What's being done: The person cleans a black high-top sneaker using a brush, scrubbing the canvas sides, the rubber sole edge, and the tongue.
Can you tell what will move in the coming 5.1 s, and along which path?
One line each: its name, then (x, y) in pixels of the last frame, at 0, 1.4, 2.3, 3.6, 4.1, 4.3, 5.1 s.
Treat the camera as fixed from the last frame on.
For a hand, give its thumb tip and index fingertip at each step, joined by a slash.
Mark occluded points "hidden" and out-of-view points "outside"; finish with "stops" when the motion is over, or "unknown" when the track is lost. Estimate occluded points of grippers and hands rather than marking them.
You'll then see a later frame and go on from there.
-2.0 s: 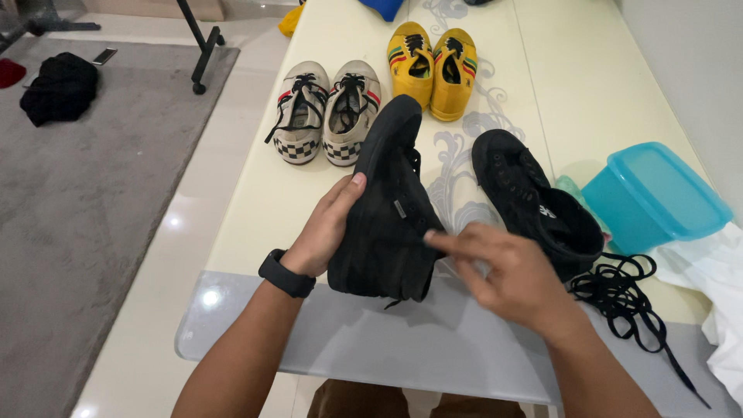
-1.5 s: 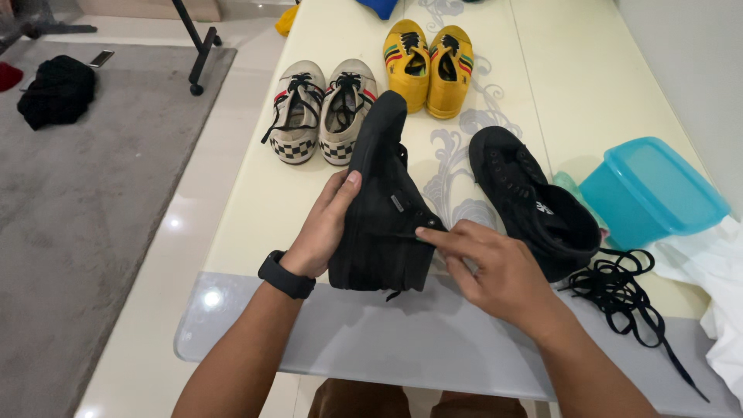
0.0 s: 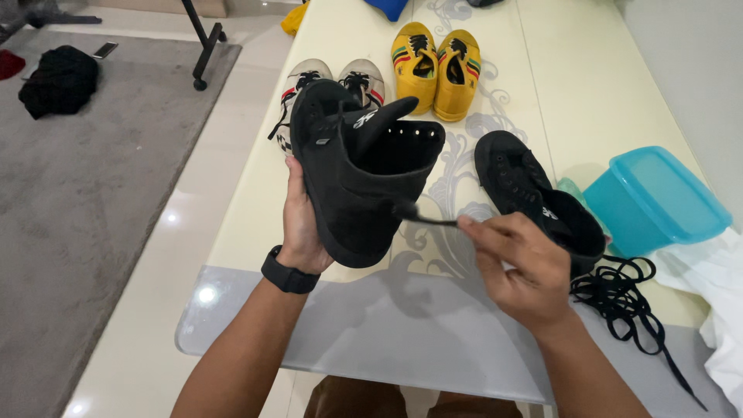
black high-top sneaker: (355, 174) (373, 180) (388, 173) (398, 191) (423, 235) (423, 245) (426, 243)
black and green toothbrush: (459, 223) (443, 241) (475, 220) (486, 233) (489, 229) (488, 227) (503, 196)
left hand: (291, 161)/(347, 149) (324, 157)/(352, 152) (360, 180)/(366, 178) (363, 180)/(378, 162) (395, 208)/(426, 198) (399, 215)/(420, 207) (402, 209)/(426, 220)
right hand: (478, 242)/(461, 229) (473, 257)/(453, 255) (506, 248)/(481, 225) (511, 245)/(488, 234) (508, 242)/(486, 229) (507, 235)/(490, 221) (516, 211)/(507, 195)

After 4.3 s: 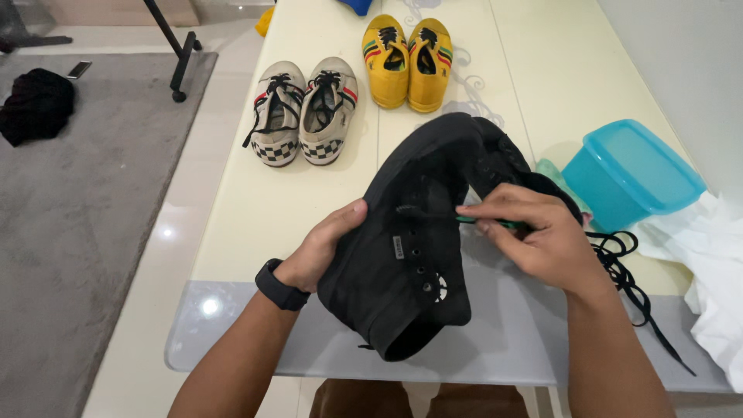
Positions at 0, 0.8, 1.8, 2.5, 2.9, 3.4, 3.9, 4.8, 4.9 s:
black high-top sneaker: (401, 240) (404, 238) (403, 231) (400, 232) (401, 235) (398, 232) (396, 230) (392, 227) (391, 226)
black and green toothbrush: (460, 217) (473, 185) (465, 188) (477, 173) (463, 189) (479, 174) (456, 194) (456, 197) (435, 223)
left hand: (373, 213)/(396, 203) (375, 207)/(403, 215) (361, 195)/(404, 210) (363, 197)/(401, 213) (365, 212)/(392, 209) (374, 215)/(398, 190) (370, 214)/(392, 189) (374, 206)/(392, 185) (377, 206)/(393, 185)
right hand: (480, 223)/(461, 211) (487, 199)/(476, 184) (487, 200)/(467, 184) (496, 194)/(481, 172) (477, 206)/(471, 193) (495, 194)/(488, 179) (485, 209)/(467, 197) (488, 213)/(468, 200) (463, 234)/(440, 225)

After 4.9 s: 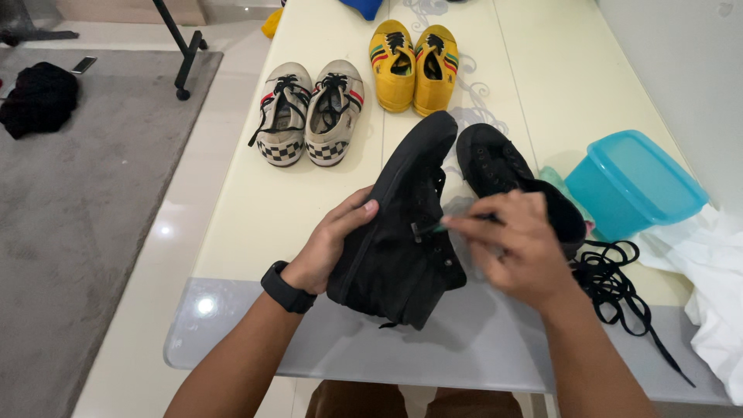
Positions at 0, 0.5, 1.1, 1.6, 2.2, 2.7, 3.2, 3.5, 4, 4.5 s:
black high-top sneaker: (397, 229) (392, 223) (387, 216) (383, 210) (366, 192) (363, 186) (360, 181) (375, 184) (397, 207) (408, 230)
black and green toothbrush: (441, 226) (430, 239) (439, 232) (448, 226) (456, 236) (456, 225) (463, 213) (463, 206) (458, 215) (439, 231)
left hand: (384, 208)/(399, 188) (382, 198)/(388, 185) (371, 189)/(377, 180) (364, 184)/(368, 175) (330, 180)/(340, 161) (324, 176)/(339, 158) (322, 179)/(330, 154) (340, 182)/(341, 149) (362, 199)/(380, 171) (375, 198)/(395, 187)
right hand: (469, 238)/(446, 229) (458, 246)/(435, 240) (465, 242)/(441, 237) (479, 238)/(456, 233) (485, 238)/(462, 244) (491, 228)/(466, 229) (494, 229)/(473, 214) (496, 218)/(471, 209) (487, 222)/(468, 212) (465, 241)/(446, 234)

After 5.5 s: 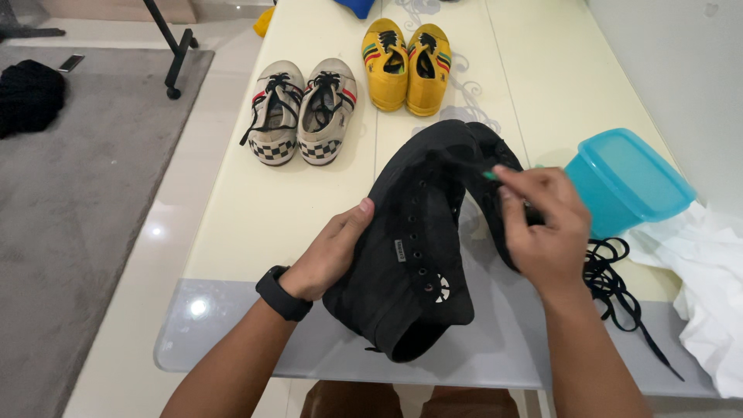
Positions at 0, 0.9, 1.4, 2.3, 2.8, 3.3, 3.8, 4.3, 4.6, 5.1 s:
black high-top sneaker: (403, 242) (401, 241) (404, 243) (403, 247) (400, 250) (372, 225) (395, 241) (402, 245) stops
black and green toothbrush: (488, 175) (512, 164) (501, 168) (473, 188) (523, 162) (508, 173) (521, 166) (530, 164) (489, 185) (511, 171)
left hand: (370, 199)/(399, 215) (373, 201)/(399, 221) (374, 195)/(405, 227) (377, 207)/(403, 228) (364, 194)/(407, 226) (323, 184)/(362, 189) (351, 198)/(388, 217) (377, 214)/(372, 246) (375, 213)/(394, 210) (368, 205)/(400, 216)
right hand: (510, 193)/(497, 177) (537, 182)/(526, 162) (520, 189)/(512, 169) (499, 200)/(485, 189) (538, 180)/(529, 162) (519, 189)/(511, 173) (532, 185)/(527, 166) (554, 186)/(544, 166) (514, 202)/(499, 185) (534, 189)/(520, 170)

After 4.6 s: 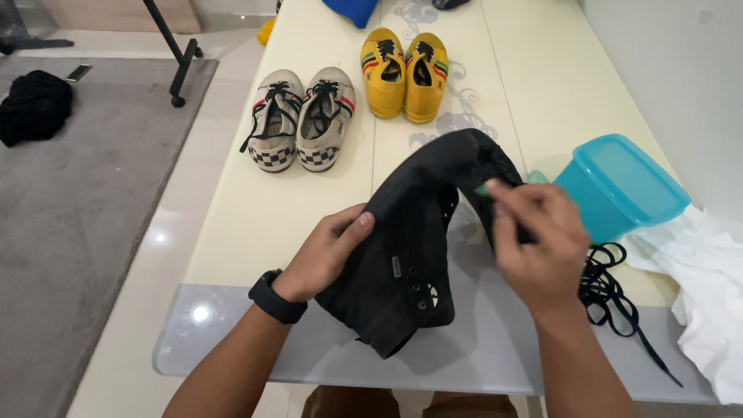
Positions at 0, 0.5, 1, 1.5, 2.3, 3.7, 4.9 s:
black and green toothbrush: (482, 190) (502, 177) (483, 186) (461, 201) (452, 208) (518, 171) (509, 173)
left hand: (371, 218)/(391, 216) (364, 210)/(396, 222) (357, 215)/(380, 228) (364, 217)/(388, 222) (365, 217)/(388, 224) (380, 202)/(390, 221) (338, 193)/(389, 210)
right hand: (506, 207)/(491, 190) (526, 195)/(512, 175) (506, 206)/(493, 189) (485, 212)/(469, 197) (478, 218)/(462, 203) (539, 188)/(530, 170) (528, 191)/(516, 173)

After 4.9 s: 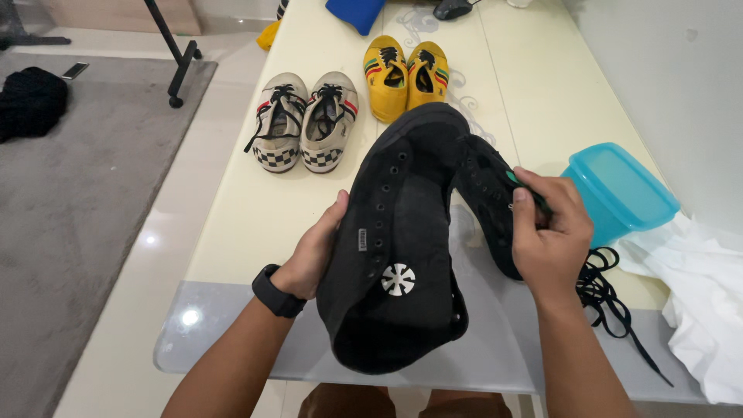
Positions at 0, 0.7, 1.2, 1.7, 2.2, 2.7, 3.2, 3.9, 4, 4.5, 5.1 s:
black and green toothbrush: (511, 176) (500, 181) (508, 178) (461, 199) (453, 214) (448, 214) (460, 202) (460, 200) (486, 184) (444, 221) (450, 241)
left hand: (345, 192)/(394, 211) (357, 201)/(394, 226) (372, 217)/(395, 202) (379, 215)/(396, 195) (371, 211)/(388, 195) (370, 205)/(384, 197) (377, 211)/(392, 216) (371, 213)/(394, 221) (368, 214)/(387, 222) (370, 217)/(387, 222) (367, 212)/(381, 211)
right hand: (529, 194)/(518, 177) (513, 199)/(506, 181) (528, 196)/(519, 177) (485, 219)/(468, 202) (480, 226)/(459, 213) (471, 228)/(452, 217) (481, 219)/(467, 201) (484, 223)/(470, 206) (512, 202)/(495, 182) (472, 232)/(454, 223) (468, 245)/(454, 236)

